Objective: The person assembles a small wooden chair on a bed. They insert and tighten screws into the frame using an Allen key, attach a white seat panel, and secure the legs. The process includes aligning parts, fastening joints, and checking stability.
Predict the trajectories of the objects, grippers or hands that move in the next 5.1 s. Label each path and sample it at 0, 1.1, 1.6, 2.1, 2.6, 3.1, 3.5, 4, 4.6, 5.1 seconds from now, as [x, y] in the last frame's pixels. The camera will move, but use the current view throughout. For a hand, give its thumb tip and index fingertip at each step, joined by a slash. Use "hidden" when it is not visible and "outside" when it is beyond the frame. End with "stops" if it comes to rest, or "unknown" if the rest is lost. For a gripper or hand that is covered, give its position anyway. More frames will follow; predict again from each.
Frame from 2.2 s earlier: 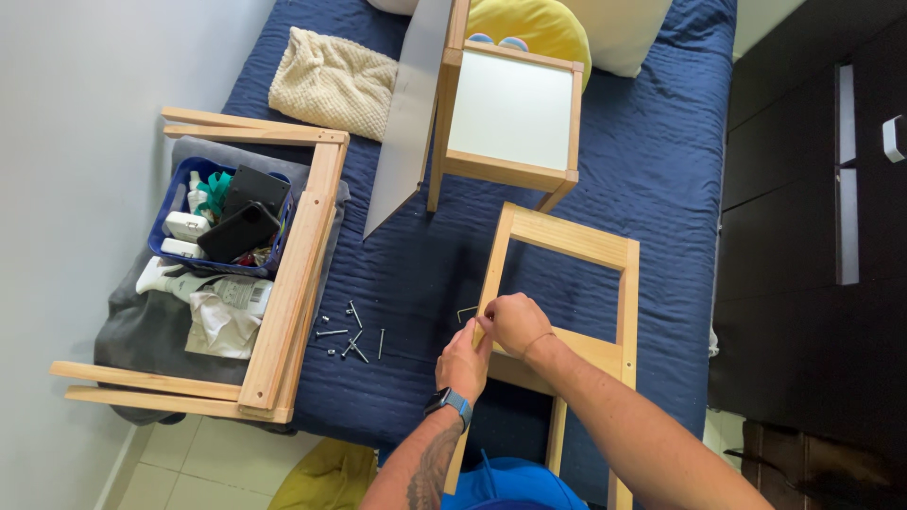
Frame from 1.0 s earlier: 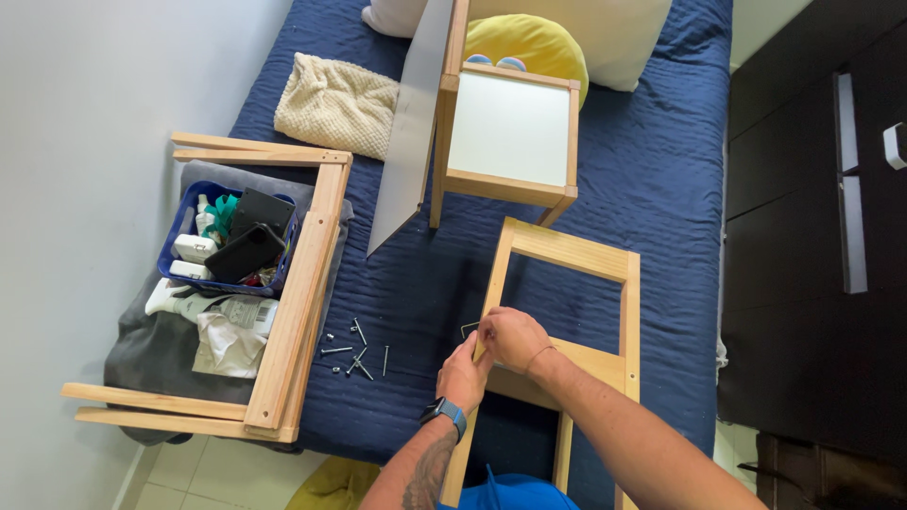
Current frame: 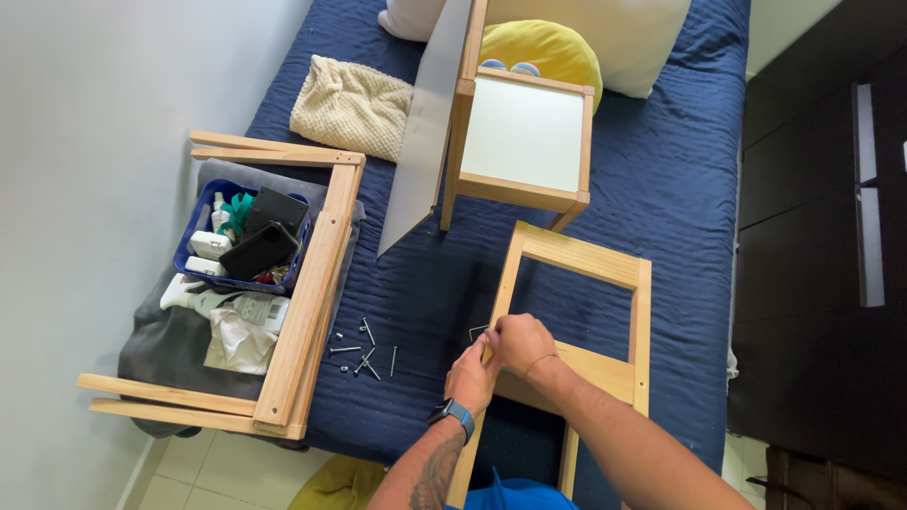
wooden chair back frame: [571, 366] [575, 360] [571, 369] [563, 350] [549, 356] [589, 385] [667, 405] [739, 440] [703, 434] [675, 424]
wooden front leg frame with side rails: [536, 398] [527, 390] [518, 399] [505, 390] [462, 349] [485, 367] [543, 410] [616, 433] [590, 414] [588, 401]
small white seat panel: hidden hidden hidden [546, 367] hidden hidden hidden [644, 407] hidden hidden
long silver screw: hidden [501, 340] [491, 359] [382, 385] [387, 359] stops
left hand: [502, 349]/[488, 333] [496, 359]/[473, 327] [482, 371]/[481, 351] [383, 392]/[392, 390] [409, 415]/[406, 411] [451, 403]/[440, 386] [513, 440]/[500, 411] [540, 427]/[536, 406] [532, 409]/[525, 389] [541, 400]/[539, 356]
right hand: [489, 333]/[498, 336] [522, 349]/[520, 345] [495, 343]/[508, 333] [466, 352]/[482, 317] [474, 337]/[499, 309] [511, 362]/[531, 359] [622, 412]/[629, 400] [728, 450]/[729, 446] [694, 420]/[687, 410] [649, 435]/[673, 417]

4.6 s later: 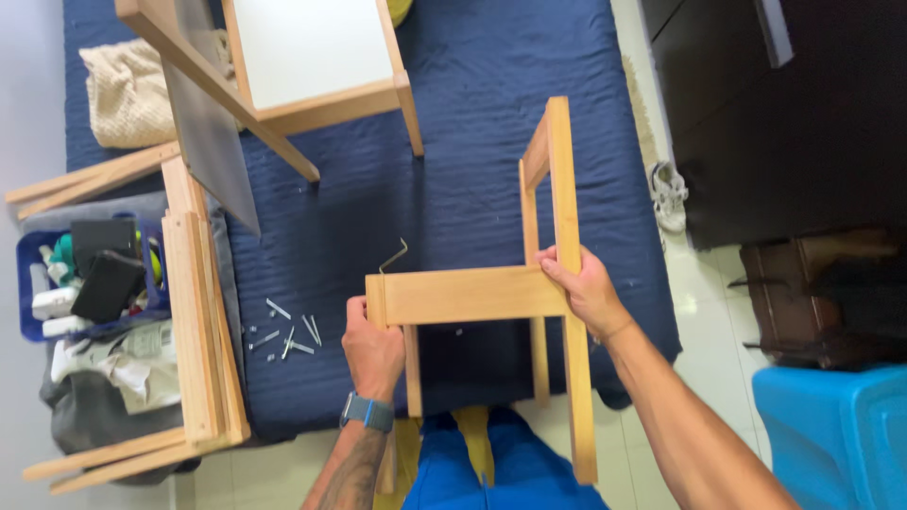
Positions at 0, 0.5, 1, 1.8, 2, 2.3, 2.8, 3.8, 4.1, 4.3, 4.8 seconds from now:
wooden chair back frame: [557, 269] [539, 277] [537, 280] [536, 284] [557, 277] [569, 277] [588, 260] [565, 117] [536, 161] [531, 130] [503, 115]
left hand: [389, 318]/[378, 303] [402, 306]/[378, 266] [453, 288]/[463, 256] [454, 290]/[462, 262] [454, 295]/[463, 267] [454, 309]/[464, 265] [448, 314]/[455, 259] [482, 229]/[461, 229] [463, 226]/[445, 216] [450, 230]/[427, 213] [469, 274]/[455, 263]
right hand: [546, 259]/[543, 253] [521, 292]/[545, 265] [538, 312]/[547, 301] [542, 323]/[553, 306] [559, 311]/[571, 293] [584, 310]/[591, 303] [616, 323]/[621, 312] [642, 235]/[655, 230] [600, 248]/[607, 249] [592, 203]/[600, 203] [540, 228]/[549, 213]

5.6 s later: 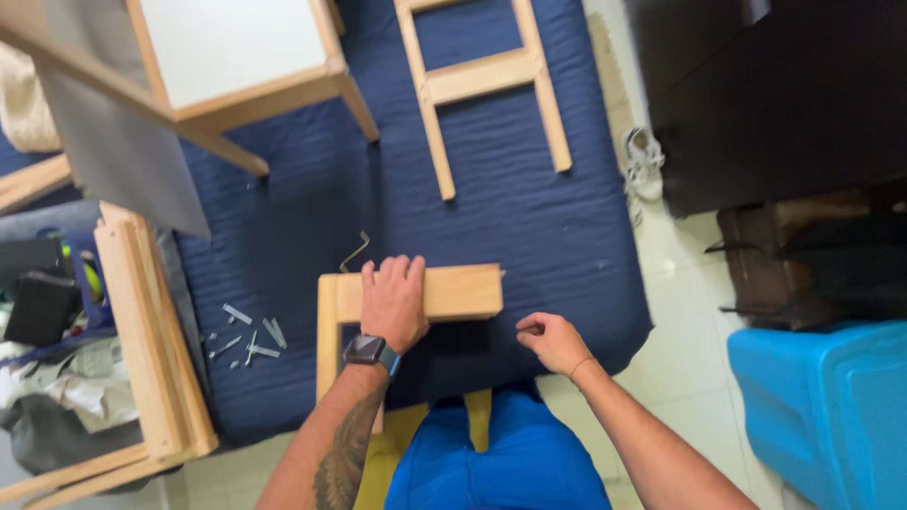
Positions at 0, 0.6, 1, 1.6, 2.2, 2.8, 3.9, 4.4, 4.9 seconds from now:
wooden front leg frame with side rails: [400, 295] [402, 286] [391, 276] [391, 276] [391, 276] [391, 276] [402, 270] [347, 258] [403, 280]
small white seat panel: hidden hidden hidden hidden [275, 336] hidden [416, 292] [409, 269] [402, 273]
left hand: [414, 304]/[419, 266] [371, 300]/[370, 239] [337, 326]/[299, 274] [265, 363]/[287, 348] [244, 365]/[246, 353] [306, 346]/[310, 344] [361, 320]/[352, 316] [274, 308]/[271, 307] [365, 312]/[337, 254]
right hand: [519, 336]/[519, 327] [425, 327]/[420, 311] [431, 332]/[429, 326] [266, 382]/[268, 367] [210, 410]/[217, 388] [301, 286]/[310, 272] [508, 279]/[510, 245] [470, 230]/[473, 205] [408, 262]/[411, 258]

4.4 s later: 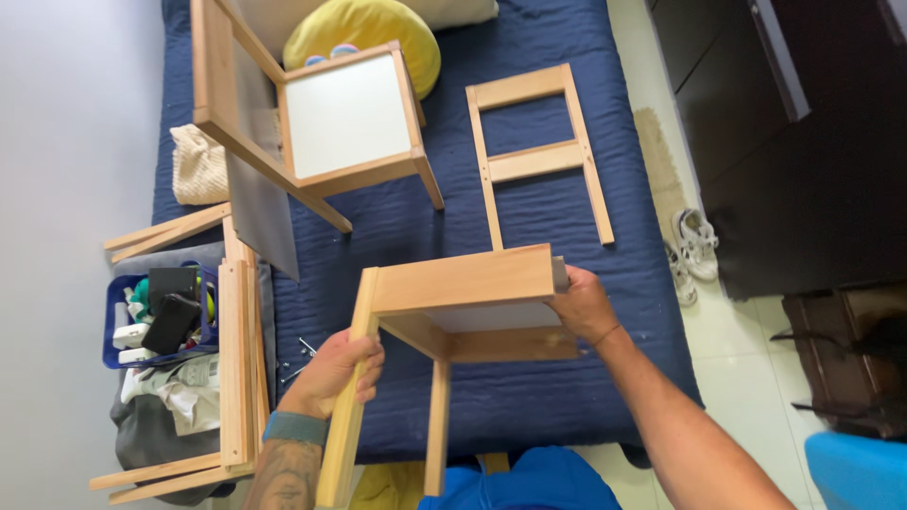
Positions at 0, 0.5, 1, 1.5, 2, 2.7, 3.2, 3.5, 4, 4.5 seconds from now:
wooden front leg frame with side rails: [425, 312] [467, 334] [467, 335] [457, 328] stops
small white seat panel: [489, 316] [492, 317] [452, 298] [540, 262] [564, 267] [543, 146] [535, 127] stops
small silver barrel nut: hidden hidden hidden hidden hidden [514, 284] [514, 284] [510, 284] [479, 244] [351, 393]
left hand: [375, 346]/[373, 345] [440, 358]/[420, 307] [408, 334]/[394, 300] [443, 303]/[442, 303] [512, 315]/[517, 299] [525, 314]/[521, 314] [526, 329]/[521, 326] [516, 334]/[517, 339] [481, 364]/[482, 366] [376, 417]/[379, 421]
right hand: [534, 289]/[536, 269] [484, 313]/[486, 310] [450, 290]/[465, 284] [603, 291]/[602, 275] [587, 320]/[571, 314] [550, 178]/[550, 172] [532, 235]/[530, 232] [510, 312]/[515, 305] [503, 271]/[499, 266] [388, 383]/[387, 379]

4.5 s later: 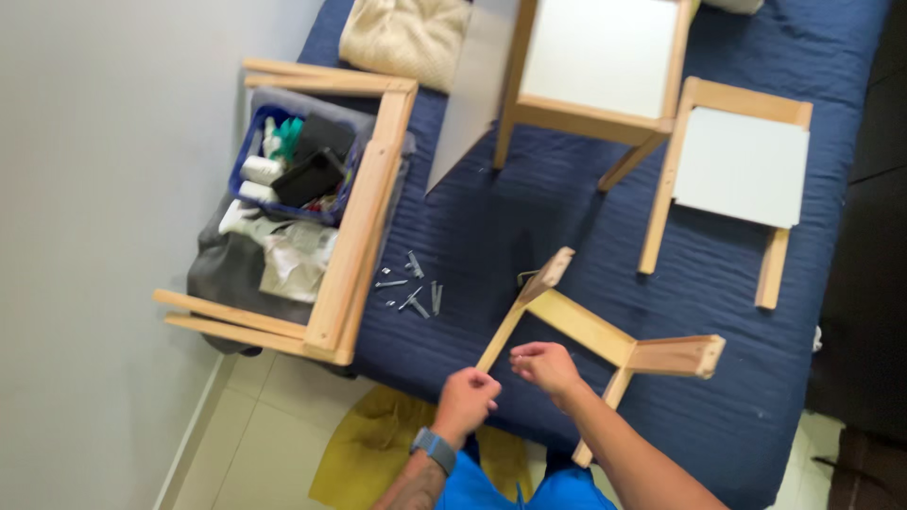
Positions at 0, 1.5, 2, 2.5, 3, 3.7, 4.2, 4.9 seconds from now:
wooden front leg frame with side rails: [581, 326] [576, 318] [649, 319] [595, 304] [590, 321] [550, 337] [545, 307] [538, 315]
large white tabletop panel: [472, 85] [472, 85] [472, 85] [472, 85] [472, 85] [472, 85] [472, 85] outside
left hand: [498, 387]/[496, 390] [484, 360]/[466, 343] [581, 368]/[568, 362] [658, 467]/[638, 409] [592, 419]/[585, 371] [526, 340]/[537, 304] [515, 302]/[521, 267] [501, 302]/[506, 268]
right hand: [515, 359]/[510, 353] [606, 303]/[620, 299] [794, 387]/[795, 372] [647, 382]/[633, 389] [719, 402]/[704, 412] [627, 390]/[634, 385] [591, 240]/[588, 231] [383, 92]/[394, 105]

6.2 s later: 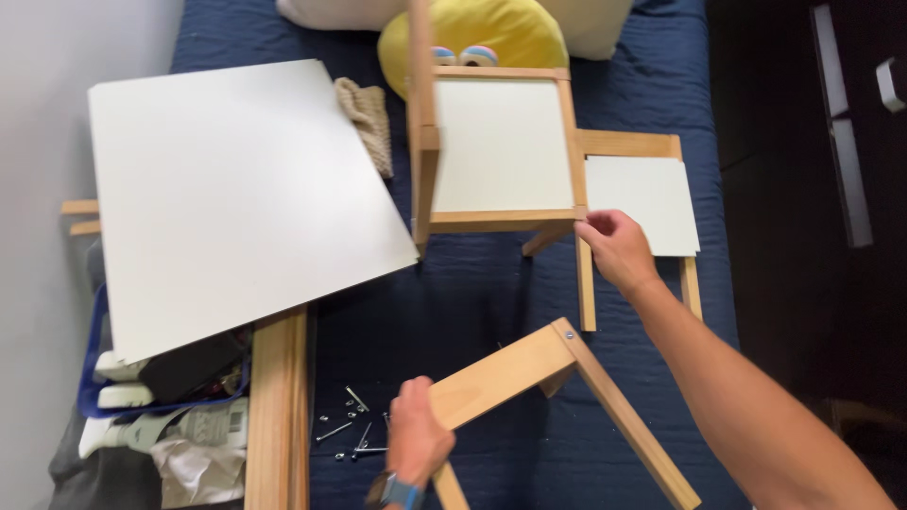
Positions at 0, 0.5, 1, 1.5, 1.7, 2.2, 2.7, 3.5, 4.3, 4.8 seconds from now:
wooden front leg frame with side rails: [493, 377] [417, 375] [458, 492] [582, 480] [640, 429] [612, 369] [653, 358] [578, 389] stops
assembled wooden chair with white seat: [499, 144] [509, 151] [556, 314] [575, 463] [575, 463] [575, 463] [581, 429] [526, 376] stops
left hand: [435, 421]/[432, 390] [375, 503]/[320, 435] outside outside outside/[509, 455] [554, 461]/[511, 394] [612, 430]/[575, 385] [561, 409]/[538, 387] outside outside
right hand: [579, 225]/[586, 221] [560, 206]/[556, 216] [549, 383]/[533, 393] [530, 493]/[522, 479] [595, 506]/[586, 485] [655, 505]/[641, 488] [619, 481]/[597, 471] [665, 453]/[662, 428] outside outside

